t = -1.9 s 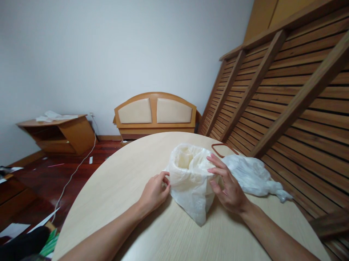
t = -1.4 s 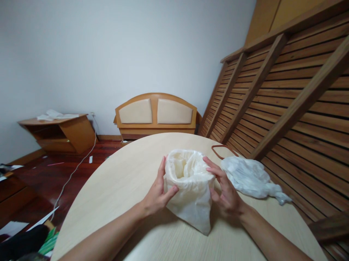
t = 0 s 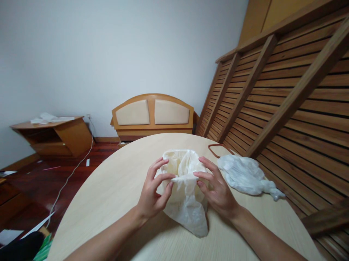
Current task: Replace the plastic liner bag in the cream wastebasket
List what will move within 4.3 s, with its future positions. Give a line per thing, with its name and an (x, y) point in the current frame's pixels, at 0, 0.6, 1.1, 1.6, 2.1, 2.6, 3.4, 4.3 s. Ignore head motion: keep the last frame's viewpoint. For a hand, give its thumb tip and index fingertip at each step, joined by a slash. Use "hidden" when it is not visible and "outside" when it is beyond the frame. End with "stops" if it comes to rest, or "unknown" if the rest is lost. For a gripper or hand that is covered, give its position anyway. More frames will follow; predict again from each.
white plastic liner bag: (185, 191) (185, 193) (185, 193) (184, 193) (185, 192) (185, 192) (186, 193) (185, 181)
small cream wastebasket: (183, 181) (183, 182) (183, 181) (182, 181) (182, 181) (183, 181) (183, 184) (185, 190)
left hand: (171, 181)/(176, 177) (172, 181)/(178, 179) (176, 182)/(176, 182) (176, 185)/(180, 179) (172, 182)/(178, 180) (174, 187)/(182, 180) (178, 193)/(183, 192) (188, 211)/(194, 204)
right hand: (198, 180)/(193, 176) (199, 182)/(193, 178) (203, 181)/(195, 176) (195, 188)/(189, 177) (200, 182)/(195, 175) (195, 190)/(189, 181) (201, 199)/(197, 173) (205, 175)/(199, 168)

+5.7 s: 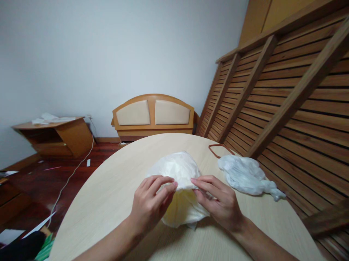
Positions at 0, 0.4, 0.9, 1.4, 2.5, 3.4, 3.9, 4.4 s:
white plastic liner bag: (181, 185) (182, 186) (180, 187) (181, 185) (182, 185) (185, 189) (191, 200) (192, 204)
small cream wastebasket: (182, 197) (182, 196) (180, 193) (182, 196) (183, 195) (183, 191) (189, 190) (192, 189)
left hand: (171, 188)/(177, 186) (168, 186)/(174, 183) (165, 182)/(171, 177) (172, 189)/(181, 181) (172, 188)/(177, 180) (164, 188)/(165, 168) (175, 204)/(171, 171) (177, 206)/(181, 205)
right hand: (197, 189)/(190, 182) (198, 185)/(193, 176) (196, 186)/(191, 168) (198, 186)/(190, 183) (200, 185)/(189, 177) (204, 175)/(198, 171) (209, 170)/(204, 167) (211, 177)/(206, 167)

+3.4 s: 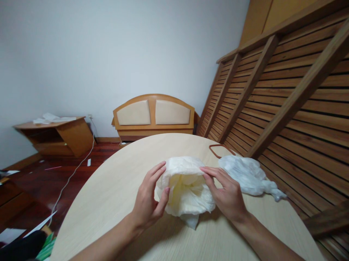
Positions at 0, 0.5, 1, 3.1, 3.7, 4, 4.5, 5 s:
white plastic liner bag: (187, 188) (193, 199) (194, 203) (190, 208) (190, 206) (190, 207) (190, 205) (190, 191)
small cream wastebasket: (184, 190) (190, 189) (194, 188) (186, 176) (186, 176) (190, 176) (186, 176) (185, 177)
left hand: (166, 187)/(167, 168) (177, 203)/(172, 171) (179, 205)/(182, 204) (175, 195)/(179, 193) (173, 193)/(179, 191) (177, 198)/(181, 196) (172, 190)/(177, 189) (171, 187)/(175, 186)
right hand: (205, 175)/(199, 171) (210, 169)/(206, 167) (212, 177)/(207, 167) (186, 182)/(182, 187) (178, 179)/(178, 184) (182, 188)/(177, 191) (177, 186)/(179, 191) (196, 155)/(193, 143)

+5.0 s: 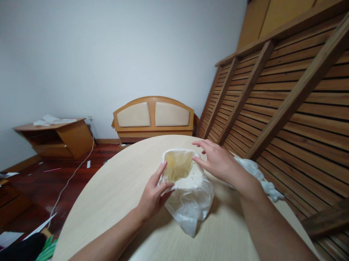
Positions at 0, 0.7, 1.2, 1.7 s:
white plastic liner bag: (188, 191) (189, 195) (187, 202) (187, 203)
left hand: (169, 187)/(173, 186) (172, 196)/(178, 194) (173, 198)/(180, 196) (174, 198)/(180, 198)
right hand: (194, 157)/(191, 145) (190, 161)/(184, 151) (181, 179)/(179, 183) unknown

